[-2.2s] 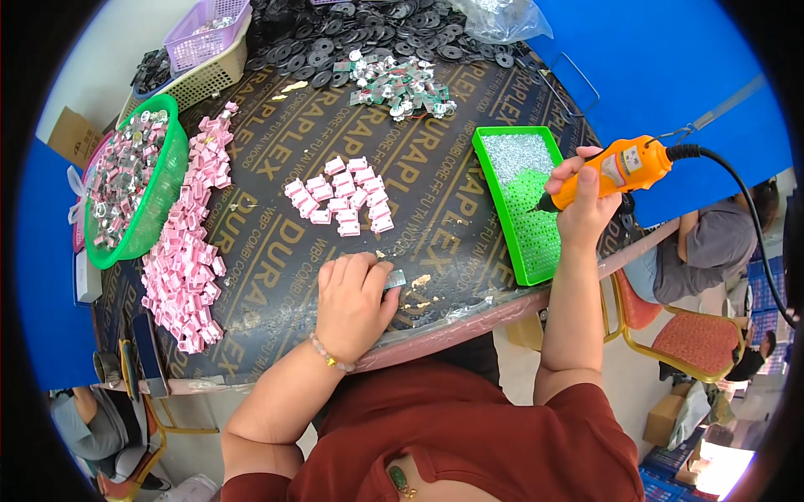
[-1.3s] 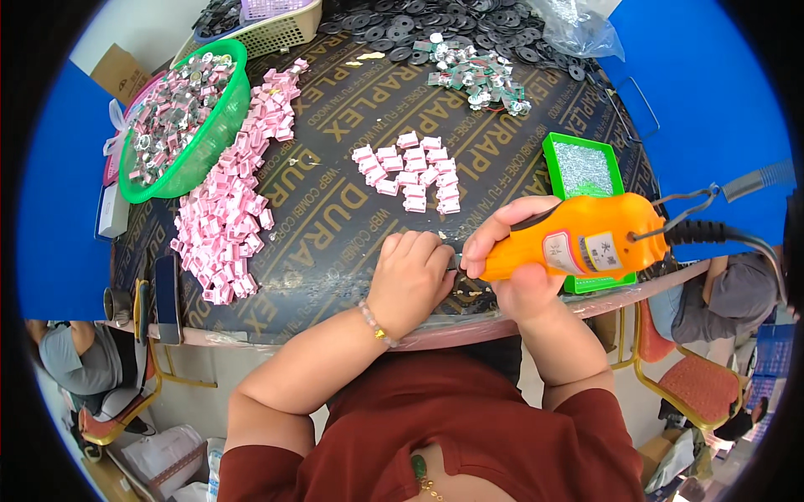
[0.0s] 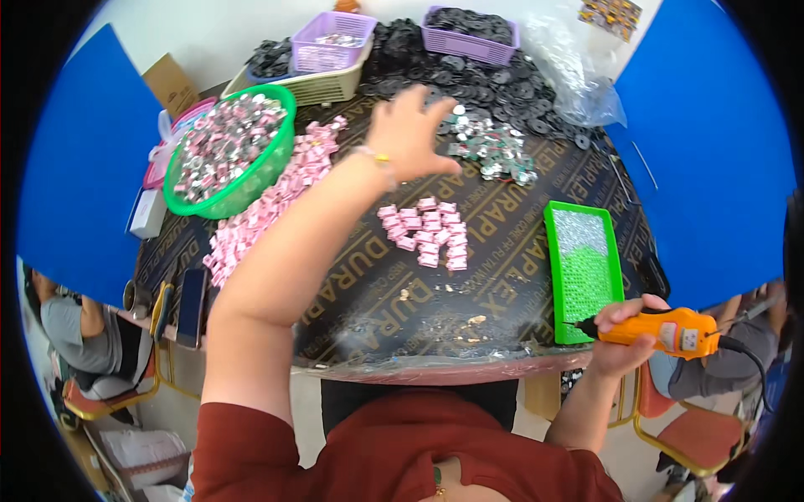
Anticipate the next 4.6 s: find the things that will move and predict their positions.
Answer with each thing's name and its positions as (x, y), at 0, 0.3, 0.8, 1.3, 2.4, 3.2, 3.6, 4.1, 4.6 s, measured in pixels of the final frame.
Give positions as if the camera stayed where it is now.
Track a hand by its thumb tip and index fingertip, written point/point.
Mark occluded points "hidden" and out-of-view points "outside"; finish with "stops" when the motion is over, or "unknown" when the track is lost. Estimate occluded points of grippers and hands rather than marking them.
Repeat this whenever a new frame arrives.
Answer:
orange electric screwdriver: (660, 331) (653, 341) (655, 330) (657, 326) (657, 314) (653, 309) stops
large bunch of wired circuit boards: (492, 147) (505, 152) (495, 130) (317, 214) stops
small bunch of wired circuit boards: hidden hidden (467, 168) (467, 168) (454, 111) (317, 183) hidden hidden hidden
left hand: (452, 167)/(451, 102) (511, 187)/(512, 142) (489, 136)/(489, 113) (317, 224)/(310, 182) (448, 115)/(452, 104) (312, 179)/(308, 172) (283, 185)/(278, 193) (371, 29)/(363, 16) (509, 174)/(513, 173)
right hand: (653, 345)/(650, 295) (635, 355)/(638, 308) (641, 348)/(638, 295) (647, 339)/(646, 289) (641, 327)/(640, 284) (644, 321)/(640, 274) (643, 320)/(643, 270) (644, 326)/(642, 280) (637, 323)/(635, 278)

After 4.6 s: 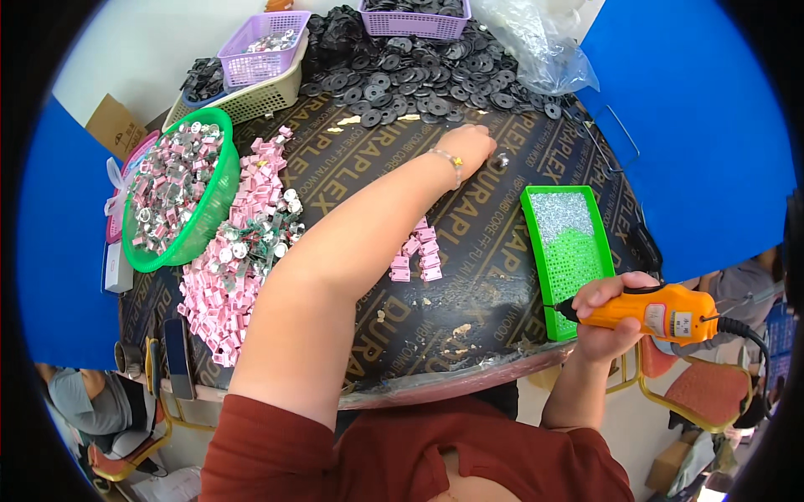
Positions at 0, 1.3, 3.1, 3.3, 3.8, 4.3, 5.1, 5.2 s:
orange electric screwdriver: (651, 312) (659, 335) (653, 270) (665, 283) (568, 317) (528, 301) stops
small wired circuit board assembly: (500, 161) (375, 332) (423, 324) (422, 326) (420, 326) (428, 325) stops
left hand: (480, 157)/(484, 155) (383, 347)/(369, 329) (421, 333)/(422, 320) (424, 334)/(423, 319) (422, 333)/(418, 322) (431, 333)/(427, 323) stops
right hand: (636, 330)/(632, 274) (649, 353)/(644, 292) (633, 266)/(633, 242) (656, 284)/(651, 248) (531, 352)/(520, 268) (483, 336)/(475, 264) stops

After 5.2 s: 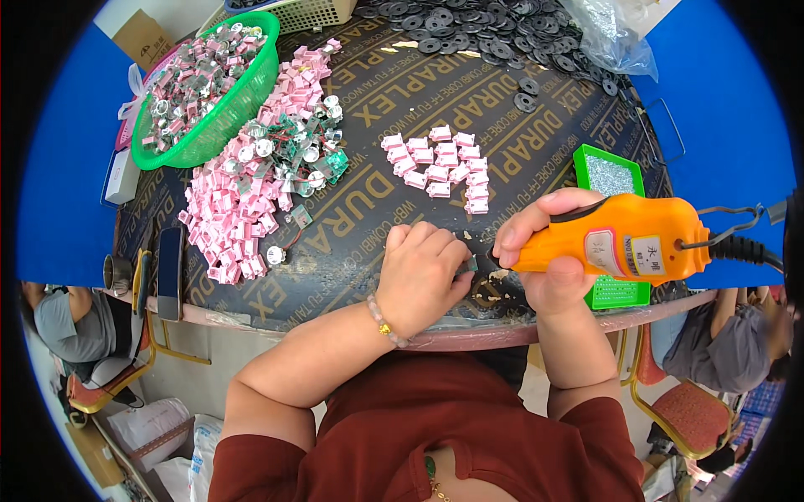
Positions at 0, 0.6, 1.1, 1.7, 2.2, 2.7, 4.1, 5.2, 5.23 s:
orange electric screwdriver: (608, 240) (587, 237) (707, 244) (692, 233) (667, 282) (599, 252) (685, 299) (692, 306) (692, 306)
left hand: (464, 274)/(462, 264) (464, 275)/(463, 262) (466, 277)/(473, 253) (461, 273)/(468, 249) (461, 273)/(466, 256) (466, 274)/(466, 259) (282, 113)/(286, 108) (402, 230)/(401, 215) (399, 226)/(398, 209)
right hand: (569, 267)/(547, 195) (517, 266)/(514, 211) (677, 234)/(671, 194) (672, 219)/(671, 204) (647, 317)/(615, 224) (554, 287)/(530, 214) (680, 315)/(673, 247) (689, 320)/(681, 257) (689, 320)/(682, 257)

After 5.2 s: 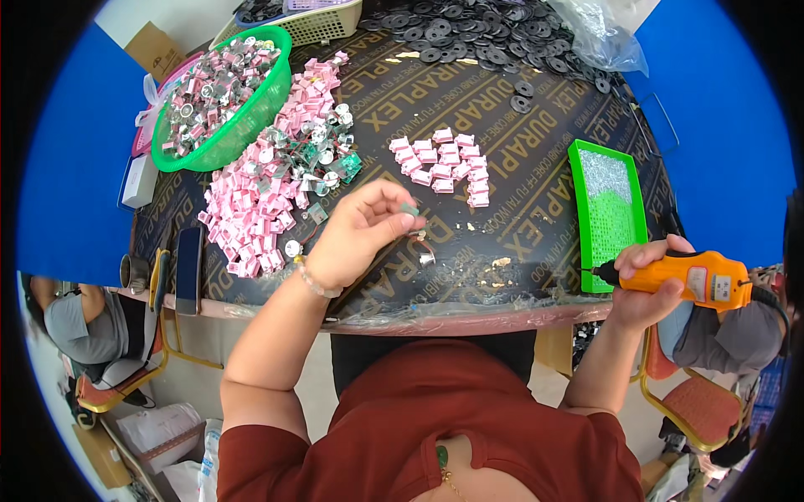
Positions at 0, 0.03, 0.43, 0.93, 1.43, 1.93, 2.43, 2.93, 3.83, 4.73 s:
orange electric screwdriver: (685, 277) (684, 277) (685, 273) (695, 272) (685, 221) (688, 229) (678, 246) (646, 238) (588, 219) (562, 207)
small wired circuit board: (410, 210) (407, 204) (426, 196) (445, 188) (454, 246) (453, 249) (437, 246) (461, 253) stops
small pink plastic housing: (442, 186) (442, 186) (418, 190) hidden hidden hidden (457, 255) hidden hidden hidden
left hand: (410, 221)/(408, 208) (407, 217)/(406, 202) (423, 201)/(417, 179) (440, 195)/(447, 181) (452, 256)/(457, 241) (456, 260)/(456, 239) (447, 254)/(448, 240) (452, 260)/(453, 256) (453, 264)/(459, 249) (455, 258)/(454, 243)
right hand: (682, 289)/(671, 234) (682, 289)/(671, 234) (676, 284)/(670, 230) (690, 282)/(682, 229) (666, 212)/(665, 193) (677, 221)/(672, 199) (666, 265)/(653, 193) (630, 262)/(609, 188) (536, 247)/(532, 178) (485, 235)/(489, 193)

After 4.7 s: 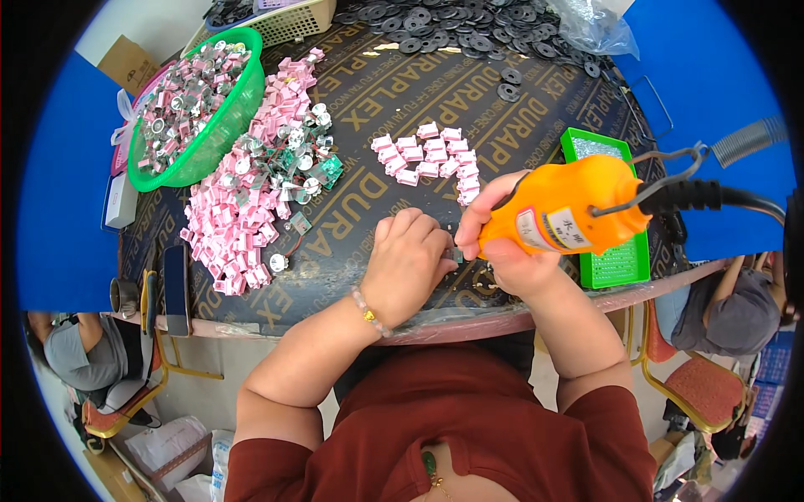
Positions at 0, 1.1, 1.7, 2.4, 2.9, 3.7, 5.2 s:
orange electric screwdriver: (563, 211) (700, 224) (577, 234) (545, 240) (666, 252) (673, 259) (683, 205)
small wired circuit board: (454, 254) (451, 256) (453, 255) (419, 230) (391, 210) hidden hidden
left hand: (447, 261)/(446, 246) (443, 265)/(446, 249) (450, 266)/(448, 251) (455, 263)/(447, 257) (381, 231)/(382, 217) (255, 103)/(244, 75) (448, 255)/(457, 238)
right hand: (479, 247)/(481, 197) (687, 216)/(678, 187) (528, 277)/(502, 201) (449, 290)/(447, 239) (671, 296)/(630, 201) (668, 276)/(645, 208) (667, 201)/(660, 175)

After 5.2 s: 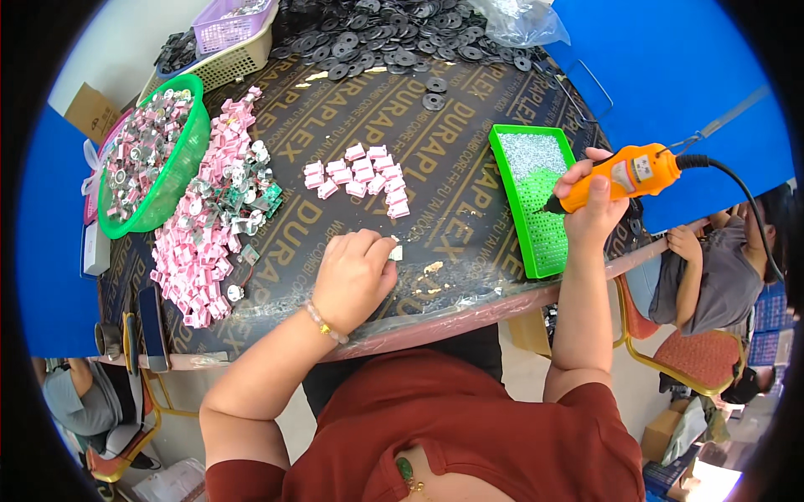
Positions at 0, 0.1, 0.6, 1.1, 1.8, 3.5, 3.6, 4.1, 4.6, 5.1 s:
orange electric screwdriver: (621, 177) (622, 178) (620, 179) (568, 213) (495, 203) (467, 181) (466, 182) (544, 175) (630, 173) (625, 181)
right hand: (600, 176)/(593, 152) (598, 176)/(591, 153) (599, 178)/(592, 153) (546, 246)/(517, 165) (451, 245)/(432, 175) (406, 223)/(405, 186) (405, 224)/(404, 187) (528, 215)/(469, 155) (609, 171)/(601, 153) (603, 176)/(595, 162)

